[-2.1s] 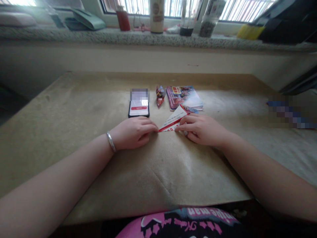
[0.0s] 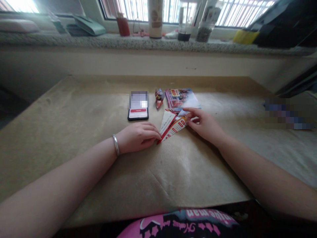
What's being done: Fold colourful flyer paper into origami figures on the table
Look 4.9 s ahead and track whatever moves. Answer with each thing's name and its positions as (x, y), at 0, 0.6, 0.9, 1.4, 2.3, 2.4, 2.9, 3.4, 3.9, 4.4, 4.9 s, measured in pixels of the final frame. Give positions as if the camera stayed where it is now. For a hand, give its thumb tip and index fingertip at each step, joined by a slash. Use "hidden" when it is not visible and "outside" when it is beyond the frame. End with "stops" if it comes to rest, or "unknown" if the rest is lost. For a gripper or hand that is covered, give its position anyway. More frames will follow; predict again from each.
colourful creased flyer sheet: (172, 123) (169, 125) (171, 127) (170, 128) (166, 126) (166, 126) (166, 127) (166, 128) (165, 124) stops
left hand: (156, 139)/(162, 142) (160, 138)/(169, 135) (160, 138)/(170, 134) (162, 138)/(170, 131) (154, 134)/(160, 129) (153, 133)/(158, 129) (149, 137)/(156, 132) (154, 139)/(159, 132) (152, 135)/(152, 134) (154, 130)/(151, 119) (150, 132)/(151, 124)
right hand: (187, 121)/(181, 111) (186, 122)/(182, 125) (184, 129)/(183, 131) (180, 134)/(173, 129) (180, 141)/(174, 135) (180, 139)/(174, 134) (182, 136)/(181, 138) (183, 137)/(181, 140) (188, 134)/(187, 135) (177, 130)/(179, 124) (180, 130)/(182, 120)

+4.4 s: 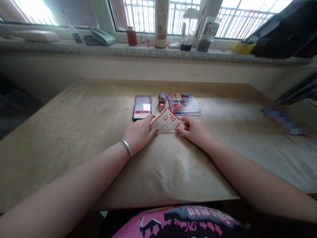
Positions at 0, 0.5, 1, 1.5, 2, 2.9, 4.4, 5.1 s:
left hand: (157, 128)/(154, 118) (153, 130)/(154, 124) (149, 131)/(152, 126) (152, 130)/(158, 120) (160, 142)/(162, 134) (159, 133)/(156, 136) (158, 127)/(154, 130) (159, 136)/(159, 133)
right hand: (177, 129)/(179, 124) (180, 130)/(182, 121) (186, 130)/(185, 129) (186, 135)/(186, 136) (182, 137)/(179, 136) (180, 137)/(175, 137) (177, 134)/(171, 132) (177, 134)/(172, 132)

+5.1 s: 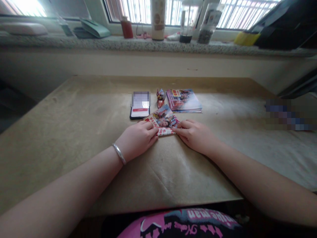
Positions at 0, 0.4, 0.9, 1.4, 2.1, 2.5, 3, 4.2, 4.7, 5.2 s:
left hand: (158, 137)/(158, 133) (158, 136)/(157, 133) (159, 137)/(161, 132) (160, 138)/(165, 131) (163, 139)/(167, 131) (167, 142)/(169, 131) stops
right hand: (177, 134)/(171, 131) (177, 134)/(172, 131) (178, 134)/(172, 132) (178, 133)/(169, 131) (182, 132)/(178, 134) (186, 132)/(181, 133) (184, 134)/(179, 135) (193, 133)/(187, 134) (192, 133)/(186, 135) (185, 135)/(181, 137)

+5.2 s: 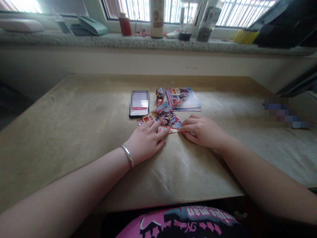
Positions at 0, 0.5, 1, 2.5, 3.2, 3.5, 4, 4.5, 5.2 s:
left hand: (166, 140)/(169, 129) (167, 141)/(169, 130) (163, 143)/(173, 132) (161, 143)/(167, 135) (158, 141)/(160, 139) (152, 141)/(153, 141) (148, 141)/(149, 144) (146, 140)/(146, 144) (150, 136)/(148, 136)
right hand: (184, 133)/(180, 135) (181, 134)/(172, 134) (181, 134)/(172, 134) (181, 135)/(173, 135) (181, 135)/(173, 134) (181, 135)/(172, 134) (183, 134)/(175, 135) (192, 130)/(183, 134) (193, 124)/(186, 125)

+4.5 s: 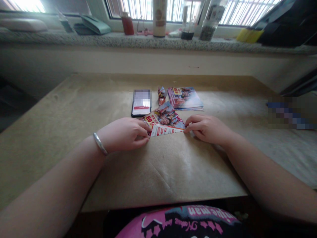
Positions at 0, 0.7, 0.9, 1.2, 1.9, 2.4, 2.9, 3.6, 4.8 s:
colourful creased flyer sheet: (165, 120) (166, 120) (167, 119) (172, 121) (178, 132) (174, 120) (170, 126) (171, 123) (180, 124)
left hand: (148, 139)/(148, 143) (152, 135)/(149, 135) (156, 135)/(161, 129) (158, 134)/(165, 134) (160, 136)/(164, 138) (159, 134)/(166, 128) (164, 145)/(167, 130) (161, 134)/(160, 131) (161, 136)/(166, 128)
right hand: (193, 129)/(185, 133) (195, 123)/(187, 124) (188, 127)/(178, 125) (189, 123)/(180, 118) (187, 122)/(186, 120) (190, 117)/(187, 114) (182, 127)/(177, 127) (183, 127)/(179, 127) (186, 128)/(188, 130)

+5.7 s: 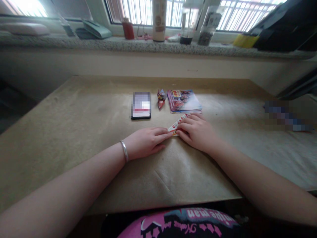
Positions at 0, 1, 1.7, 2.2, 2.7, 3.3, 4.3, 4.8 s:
colourful creased flyer sheet: (176, 127) (175, 128) (175, 128) (175, 129) (175, 129) (177, 127) (183, 126) (187, 126)
left hand: (164, 146)/(175, 135) (166, 142)/(170, 137) (165, 141)/(168, 137) (158, 141)/(164, 138) (155, 140)/(158, 141) (164, 144)/(170, 137) (166, 144)/(175, 137) (168, 147)/(176, 137)
right hand: (178, 132)/(178, 130) (176, 130)/(180, 132) (177, 130)/(180, 131) (177, 130)/(181, 132) (177, 131)/(180, 133) (178, 131)/(181, 131) (186, 129)/(191, 126) (196, 121)/(201, 118)

